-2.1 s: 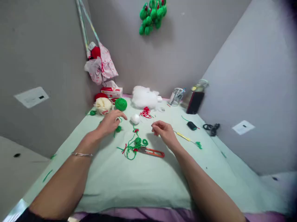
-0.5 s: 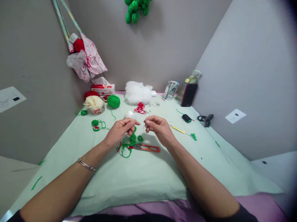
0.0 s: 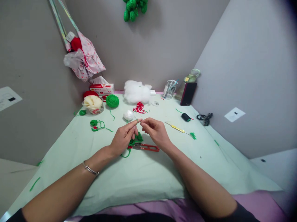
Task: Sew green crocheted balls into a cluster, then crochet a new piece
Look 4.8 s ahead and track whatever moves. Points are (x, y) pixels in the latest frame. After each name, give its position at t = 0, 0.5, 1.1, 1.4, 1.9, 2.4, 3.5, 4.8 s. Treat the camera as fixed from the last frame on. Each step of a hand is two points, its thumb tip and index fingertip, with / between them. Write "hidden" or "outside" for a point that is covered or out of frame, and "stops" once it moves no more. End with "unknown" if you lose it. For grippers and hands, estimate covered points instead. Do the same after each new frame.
left hand: (137, 127)/(142, 121) (136, 129)/(143, 120) (135, 129)/(142, 120) (135, 129)/(141, 120) (136, 129)/(142, 121) (134, 130)/(143, 121) (137, 125)/(135, 125) (134, 122)/(138, 122)

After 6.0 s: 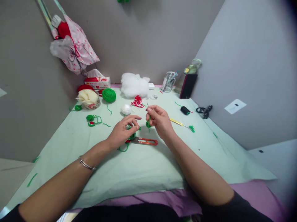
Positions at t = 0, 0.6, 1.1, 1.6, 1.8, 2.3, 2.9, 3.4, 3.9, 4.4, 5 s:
green crocheted ball with yarn tail: (148, 124) (150, 119) (142, 128) (143, 133) (141, 132) stops
metal sewing needle: (147, 109) (151, 106) (152, 104) (141, 116) (142, 116) (139, 117) (142, 114) (141, 117) (138, 118) stops
left hand: (140, 126)/(137, 131) (144, 131)/(140, 135) (140, 124)/(140, 129) (137, 120)/(133, 123) (135, 118)/(130, 123) (134, 117)/(132, 121) (134, 120)/(131, 123) (135, 121)/(133, 125) (135, 121)/(133, 125) (136, 120)/(136, 124) (135, 120)/(138, 122)
right hand: (147, 108)/(148, 111) (149, 107)/(150, 109) (152, 104)/(153, 107) (134, 124)/(135, 126) (135, 123)/(136, 128) (140, 117)/(139, 117) (149, 108)/(139, 114) (141, 114)/(143, 118) (139, 116)/(141, 120) (139, 117)/(141, 121) (139, 117)/(138, 121)

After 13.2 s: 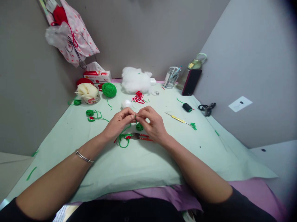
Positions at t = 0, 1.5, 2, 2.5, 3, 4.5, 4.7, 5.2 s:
green crocheted ball with yarn tail: (140, 126) (132, 134) (132, 134) (131, 133) (132, 132) (137, 116) (136, 116) (133, 111)
metal sewing needle: hidden (151, 105) (150, 107) (151, 106) (151, 104) (145, 110) stops
left hand: (136, 115)/(134, 118) (143, 126)/(138, 128) (142, 128)/(139, 130) (139, 128)/(139, 132) (142, 125)/(139, 131) (137, 113)/(140, 115) (137, 113)/(140, 114) (136, 113)/(135, 109)
right hand: (138, 117)/(138, 121) (151, 104)/(151, 105) (150, 105)/(152, 108) (150, 104)/(153, 106) (151, 104)/(152, 105) (149, 106)/(151, 107) (146, 107)/(148, 109) (146, 108)/(148, 110)

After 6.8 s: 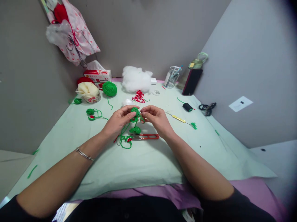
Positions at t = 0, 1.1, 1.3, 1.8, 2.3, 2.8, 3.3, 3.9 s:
green crocheted ball with yarn tail: (135, 113) (139, 124) (139, 123) (134, 113) (133, 111) (134, 114) (132, 113) (134, 115)
metal sewing needle: (141, 113) (148, 106) (157, 100) (140, 111) (140, 114) stops
left hand: (138, 112)/(139, 108) (145, 122)/(144, 122) (143, 119)/(143, 119) (135, 110)/(136, 109) (135, 109)/(135, 109) (139, 118)/(135, 112) (138, 118)/(131, 111) (140, 122)/(134, 113)
right hand: (141, 113)/(142, 112) (149, 105)/(151, 109) (158, 98)/(161, 102) (142, 111)/(143, 114) (144, 116)/(143, 119) (138, 117)/(140, 119) stops

